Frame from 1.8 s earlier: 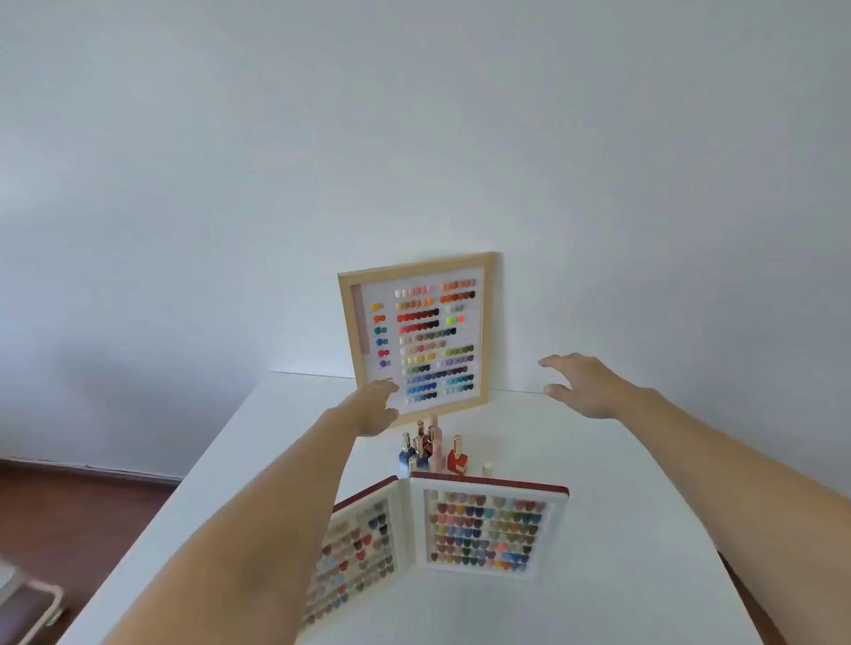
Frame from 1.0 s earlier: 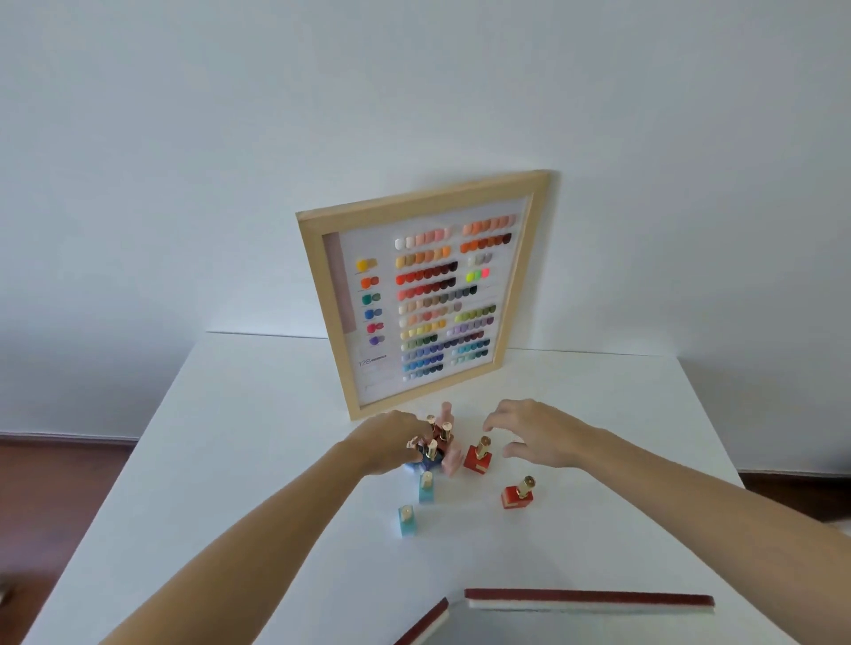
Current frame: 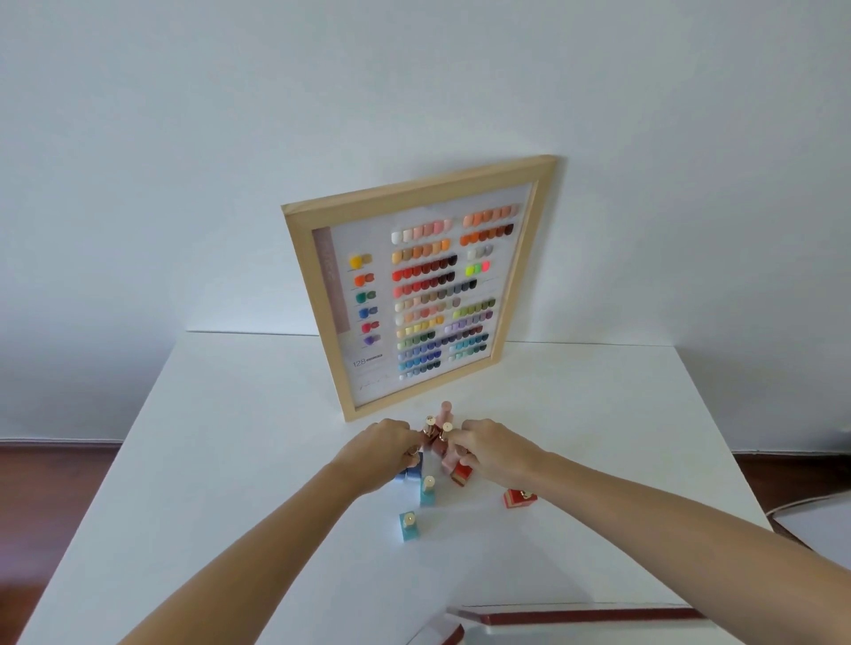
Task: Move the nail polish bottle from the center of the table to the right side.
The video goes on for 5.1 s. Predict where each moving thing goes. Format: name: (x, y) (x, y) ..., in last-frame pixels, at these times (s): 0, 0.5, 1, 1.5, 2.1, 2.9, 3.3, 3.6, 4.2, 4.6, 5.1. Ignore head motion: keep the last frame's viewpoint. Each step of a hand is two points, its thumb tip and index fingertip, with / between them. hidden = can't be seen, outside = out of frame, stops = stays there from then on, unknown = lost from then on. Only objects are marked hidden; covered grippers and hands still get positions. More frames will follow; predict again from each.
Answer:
pair of dark blue nail polish bottles: (412, 467) (455, 435) (651, 455) (722, 493) (722, 508) (719, 500) stops
red nail polish bottle: (461, 472) (566, 423) (791, 509) (821, 556) (809, 555) (831, 563) stops
pale pink nail polish bottle: (449, 459) (554, 407) (759, 484) (782, 528) (760, 528) (766, 522) stops
pair of turquoise nail polish bottles: (418, 508) (418, 508) (418, 508) (418, 508) (418, 508) (418, 508) (418, 508) (418, 508) (424, 494) (429, 497) (436, 462)
pair of maroon nail polish bottles: (437, 439) (437, 439) (437, 439) (437, 439) (437, 439) (437, 439) (437, 439) (437, 439) (429, 441) (439, 446) (517, 419)
left hand: (412, 451)/(415, 450) (465, 411)/(463, 409) (675, 441)/(663, 435) (744, 482)/(730, 478) (746, 501)/(737, 490) (614, 403)/(610, 369) (432, 464)/(432, 429) (437, 512)/(423, 479) (411, 514)/(416, 478) (419, 494)/(426, 473) (447, 436)/(440, 438)
right hand: (463, 451)/(459, 453) (589, 402)/(579, 399) (808, 483)/(796, 475) (820, 516)/(804, 513) (796, 526)/(782, 515) (721, 444)/(713, 427) (552, 413)/(540, 398) (480, 425)/(465, 406) (435, 433)/(426, 418) (444, 436)/(439, 429) (540, 405)/(528, 400)

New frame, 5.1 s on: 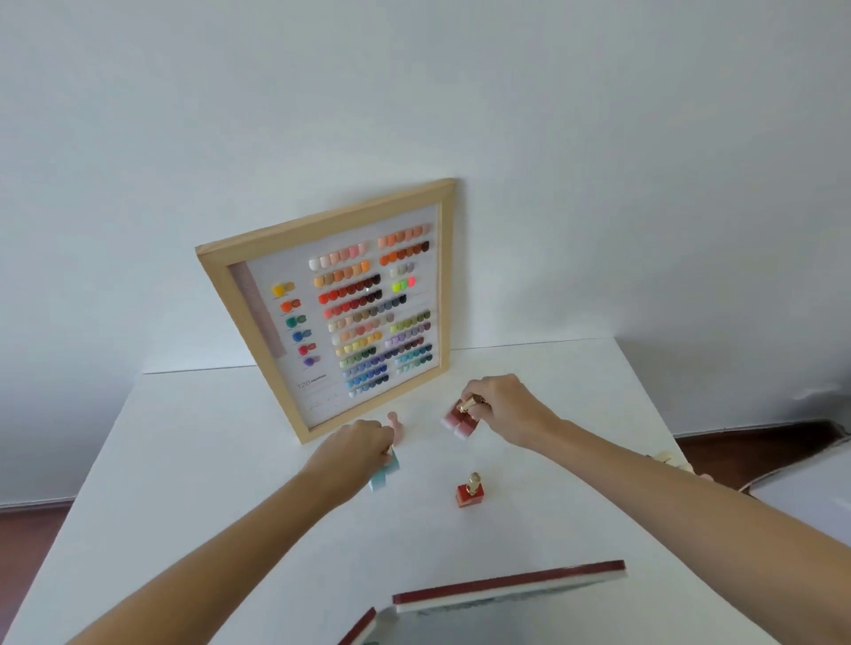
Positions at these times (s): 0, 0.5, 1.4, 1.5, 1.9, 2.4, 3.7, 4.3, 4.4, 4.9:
red nail polish bottle: (469, 492) (469, 492) (469, 492) (469, 492) (469, 492) (469, 492) (520, 482) (709, 562) (730, 573) (736, 561)
pale pink nail polish bottle: (395, 427) (395, 427) (395, 427) (395, 427) (395, 427) hidden (450, 448) (637, 508) (654, 520) (680, 536)
pair of turquoise nail polish bottles: (384, 469) (576, 449) (653, 506) (655, 506) (655, 504) stops
pair of maroon nail polish bottles: (460, 420) (650, 475) (684, 527) (683, 527) (687, 523) stops
left hand: (389, 442)/(385, 445) (593, 429)/(580, 424) (667, 491)/(664, 492) (665, 492)/(662, 493) (659, 487)/(674, 474) (506, 411)/(512, 391) (441, 426)/(454, 422) (650, 486)/(645, 483) (667, 502)/(655, 499) (697, 524)/(681, 522)
right hand: (475, 404)/(465, 401) (682, 469)/(676, 465) (714, 516)/(706, 491) (713, 513)/(706, 487) (719, 504)/(712, 486) (582, 452)/(576, 443) (537, 478)/(529, 471) (735, 563)/(722, 550) (758, 570)/(740, 556) (758, 558)/(736, 542)

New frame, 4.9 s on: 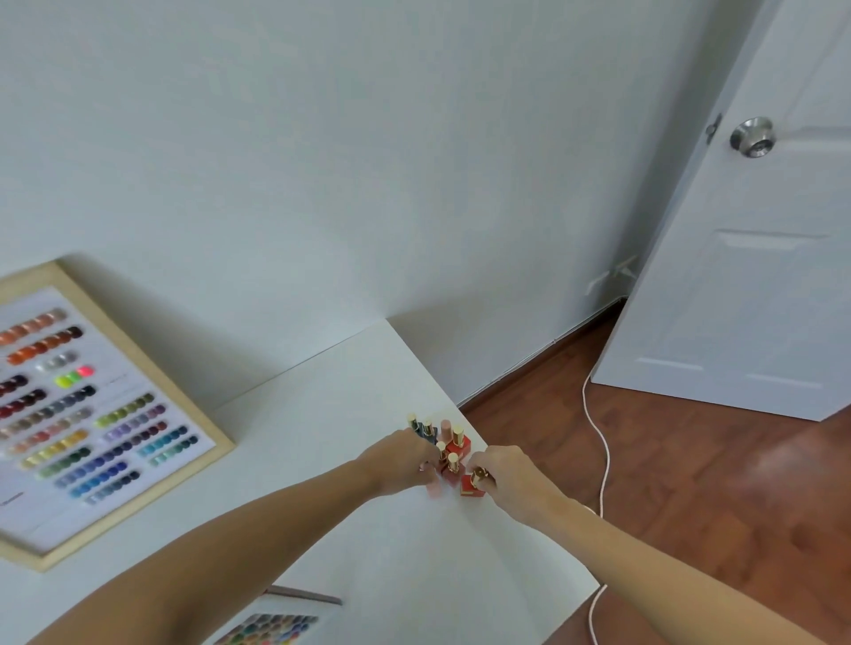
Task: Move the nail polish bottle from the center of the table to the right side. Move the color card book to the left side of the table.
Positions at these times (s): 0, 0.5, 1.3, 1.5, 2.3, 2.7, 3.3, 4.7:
nail color card book: (273, 621) (273, 621) (273, 621) (273, 621) outside outside outside outside
left hand: (430, 471)/(425, 474) (435, 484)/(423, 473) (154, 607)/(171, 573) outside outside outside outside outside
right hand: (479, 475)/(466, 469) (467, 473)/(459, 461) (260, 581)/(237, 541) outside/(176, 601) (144, 632)/(105, 626) outside outside outside

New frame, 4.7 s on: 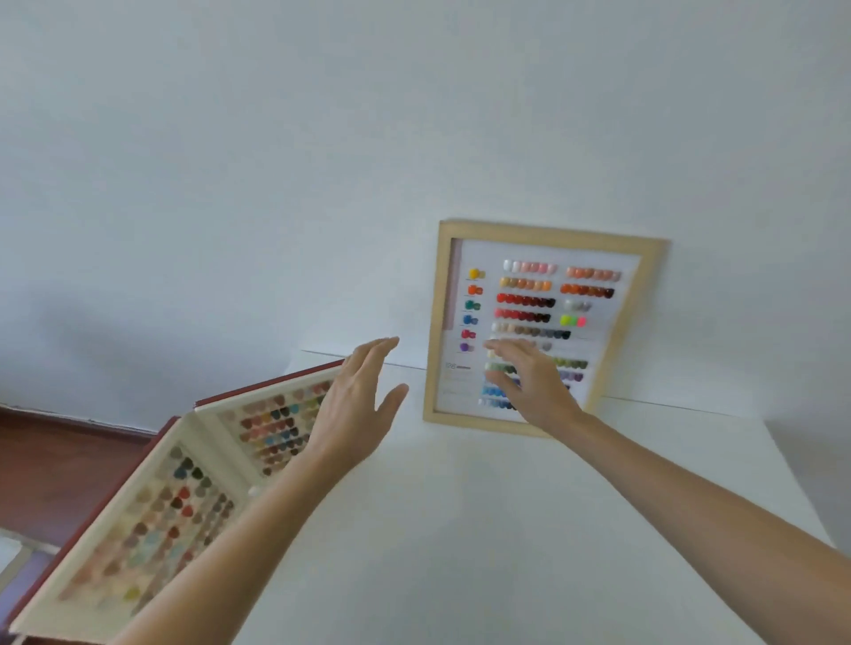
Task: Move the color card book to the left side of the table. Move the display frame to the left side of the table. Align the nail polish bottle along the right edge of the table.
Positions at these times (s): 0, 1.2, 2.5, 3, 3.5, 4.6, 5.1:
left hand: (403, 382)/(394, 336) (453, 339)/(461, 328) (603, 394)/(605, 362) (814, 568)/(817, 538) (848, 617)/outside (836, 613)/(830, 603) (848, 616)/(839, 617)
right hand: (489, 369)/(485, 342) (629, 369)/(633, 355) (778, 488)/(779, 467) outside outside outside outside

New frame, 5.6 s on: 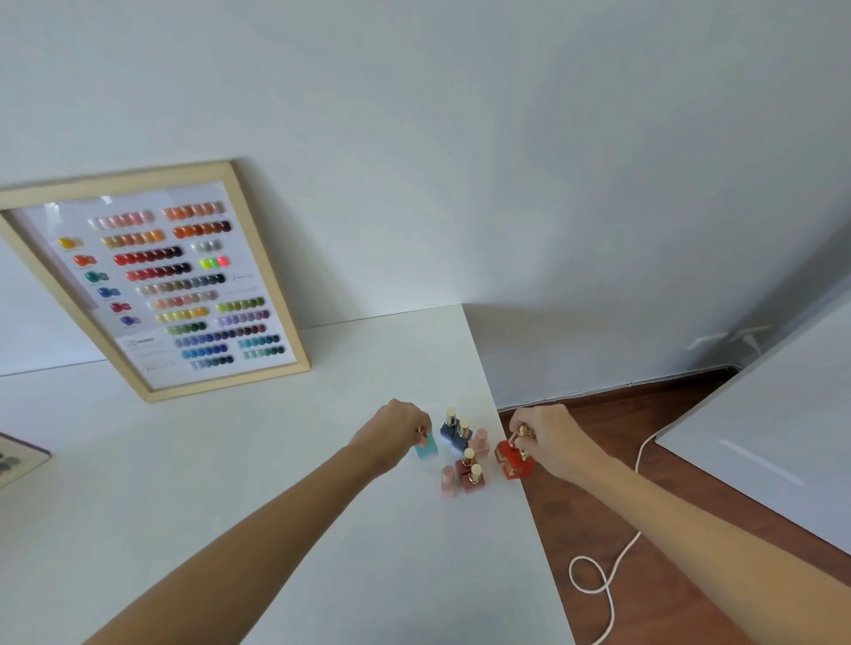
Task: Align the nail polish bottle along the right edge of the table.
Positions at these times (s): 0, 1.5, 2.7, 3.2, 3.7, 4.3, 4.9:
pair of dark blue nail polish bottles: (456, 434) (456, 434) (456, 434) (456, 434) (456, 434) (449, 440) (381, 476)
red nail polish bottle: (507, 452) (442, 302) stops
red nail polish bottle: (517, 464) (446, 317) (448, 312) stops
pale pink nail polish bottle: (479, 444) (479, 444) (479, 444) (479, 444) (479, 444) (476, 442) (432, 462)
pair of turquoise nail polish bottles: (425, 446) (429, 316) (430, 311) stops
left hand: (417, 433)/(425, 428) (421, 302)/(428, 303) (427, 321)/(426, 317) (430, 363)/(427, 345) (465, 430)/(468, 410) (442, 424)/(443, 423) (366, 467)/(369, 470)
right hand: (520, 435)/(513, 430) (451, 290)/(444, 289) (451, 309)/(447, 310) (474, 355)/(473, 343) (498, 435)/(485, 425) (478, 435)/(475, 432) (443, 451)/(427, 450)

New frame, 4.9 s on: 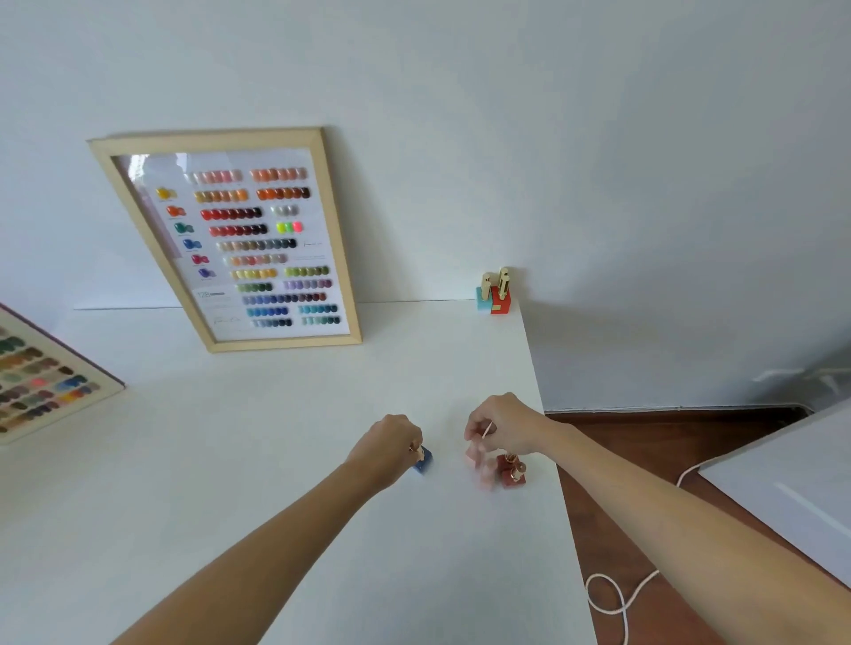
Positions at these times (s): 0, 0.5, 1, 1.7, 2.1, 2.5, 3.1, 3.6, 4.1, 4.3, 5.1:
pair of dark blue nail polish bottles: (422, 459) (421, 461) (419, 459) (426, 371) (436, 322) (435, 319) (430, 319) (429, 318) (431, 321) (432, 322) (441, 321)
pale pink nail polish bottle: (475, 453) (474, 461) (471, 466) (467, 358) (455, 305) (451, 311) (455, 318) (453, 321) (457, 317) stops
pale pink nail polish bottle: (487, 475) (487, 475) (480, 482) (472, 372) (459, 326) (456, 327) (458, 323) stops
left hand: (410, 448)/(412, 450) (417, 454)/(415, 449) (407, 449)/(406, 456) (416, 359)/(420, 361) (424, 314)/(431, 319) (421, 311)/(430, 315) (425, 309)/(435, 309) (430, 333)/(424, 292) (433, 332)/(429, 319) (433, 334)/(433, 316) (441, 335)/(440, 322)
right hand: (488, 445)/(472, 441) (480, 474)/(463, 451) (483, 457)/(488, 465) (487, 341)/(478, 337) (474, 307)/(469, 309) (465, 302)/(463, 305) (468, 305)/(462, 303) (468, 306)/(464, 306) (465, 298)/(461, 301) (468, 300)/(458, 307) (455, 311)/(459, 322)

